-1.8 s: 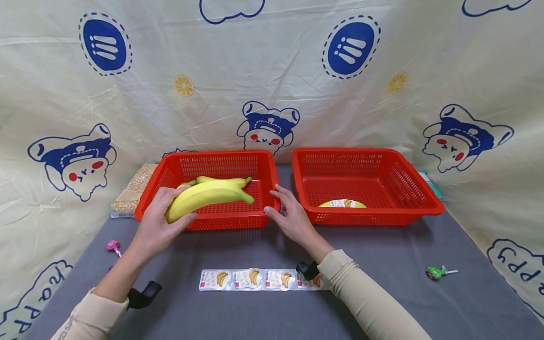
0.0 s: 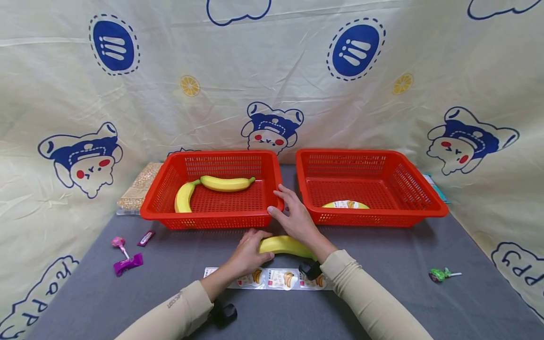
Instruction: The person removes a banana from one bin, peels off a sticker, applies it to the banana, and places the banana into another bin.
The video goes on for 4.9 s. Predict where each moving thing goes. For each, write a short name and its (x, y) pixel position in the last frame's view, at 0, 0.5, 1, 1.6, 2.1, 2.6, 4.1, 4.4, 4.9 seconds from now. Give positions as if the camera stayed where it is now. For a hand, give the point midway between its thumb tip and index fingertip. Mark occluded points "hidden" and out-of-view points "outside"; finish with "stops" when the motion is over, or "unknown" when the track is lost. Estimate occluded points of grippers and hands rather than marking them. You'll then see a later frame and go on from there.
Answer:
white printed banana sticker: (314, 281) (314, 281) (314, 281) (314, 281) (314, 281) (314, 281) (312, 280) (312, 280) (311, 263)
left hand: (282, 245) (285, 243) (287, 242) (301, 275) stops
right hand: (281, 200) (281, 200) (286, 208) (314, 246) (325, 276) (325, 277) (328, 280) (329, 277) (326, 262)

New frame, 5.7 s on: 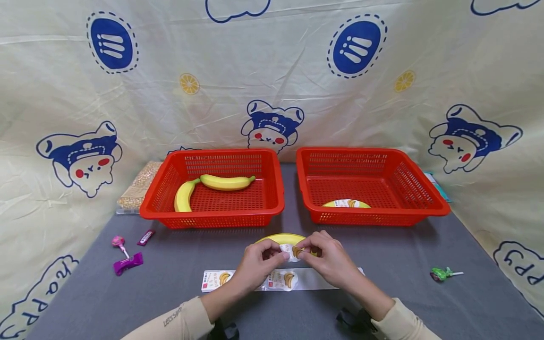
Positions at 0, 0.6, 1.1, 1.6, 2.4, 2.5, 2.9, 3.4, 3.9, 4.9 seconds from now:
white printed banana sticker: (292, 252) (287, 244) (288, 238) (286, 240) stops
left hand: (295, 254) (286, 241) (288, 237) (284, 240) (286, 235) (286, 235) (284, 237) (284, 239) stops
right hand: (308, 250) (304, 244) (306, 239) (304, 242) (304, 239) (305, 237) (305, 237) (298, 241) (301, 244) (300, 237)

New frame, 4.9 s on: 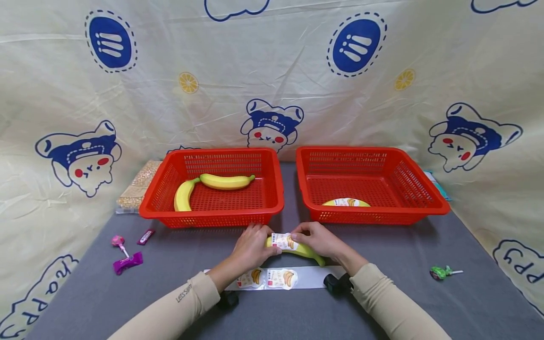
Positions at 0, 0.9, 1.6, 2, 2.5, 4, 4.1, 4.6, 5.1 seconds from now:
left hand: (287, 241) (289, 241) (287, 241) (286, 241) (289, 241) (277, 243) stops
right hand: (300, 236) (301, 235) (290, 238) (295, 240) (301, 241) (302, 243) (302, 244) (316, 239) (361, 222)

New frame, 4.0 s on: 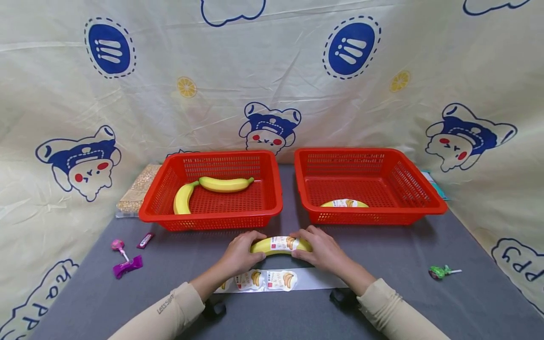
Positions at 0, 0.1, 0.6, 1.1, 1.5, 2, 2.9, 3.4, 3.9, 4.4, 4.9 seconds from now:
yellow banana: (285, 246) (285, 246) (286, 247) (286, 247) (286, 247) (286, 247) (342, 187) (354, 182) (342, 193) stops
white printed banana sticker: (284, 244) (284, 244) (284, 245) (285, 245) (284, 245) (284, 245) (337, 184) (350, 179) (340, 190) stops
left hand: (276, 244) (274, 245) (273, 246) (273, 246) (273, 246) (273, 246) (321, 193) (339, 189) (337, 191) (337, 190) (331, 189)
right hand: (301, 244) (301, 245) (315, 240) (359, 223) (374, 212) stops

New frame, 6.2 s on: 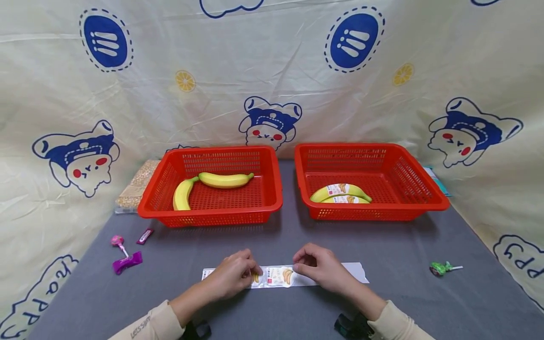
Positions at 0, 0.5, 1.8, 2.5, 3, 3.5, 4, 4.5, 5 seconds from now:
yellow banana: (226, 180) (226, 180) (226, 180) (226, 180) (226, 180) (230, 181) (228, 187) (231, 186) (227, 158)
left hand: (266, 274) (268, 274) (238, 171) (235, 164) (228, 165) (231, 181) (228, 190) (231, 187) (231, 163)
right hand: (303, 263) (291, 265) (281, 197) (277, 196) (280, 201) stops

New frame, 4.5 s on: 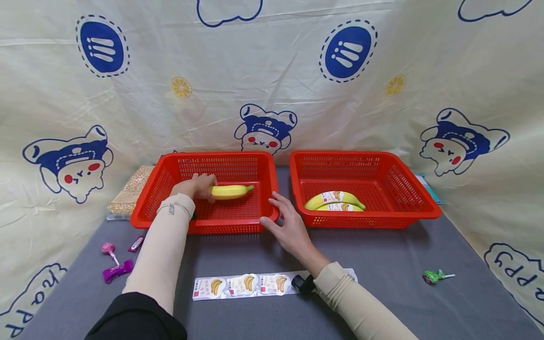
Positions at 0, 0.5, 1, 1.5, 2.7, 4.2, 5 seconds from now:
yellow banana: (226, 192) (222, 164) (220, 161) (223, 205) (265, 248) stops
left hand: (226, 193) (226, 169) (218, 171) (214, 214) (260, 248) (262, 262) (267, 284)
right hand: (274, 208) (274, 207) (274, 206) (274, 206) (274, 205) (292, 235) (292, 281)

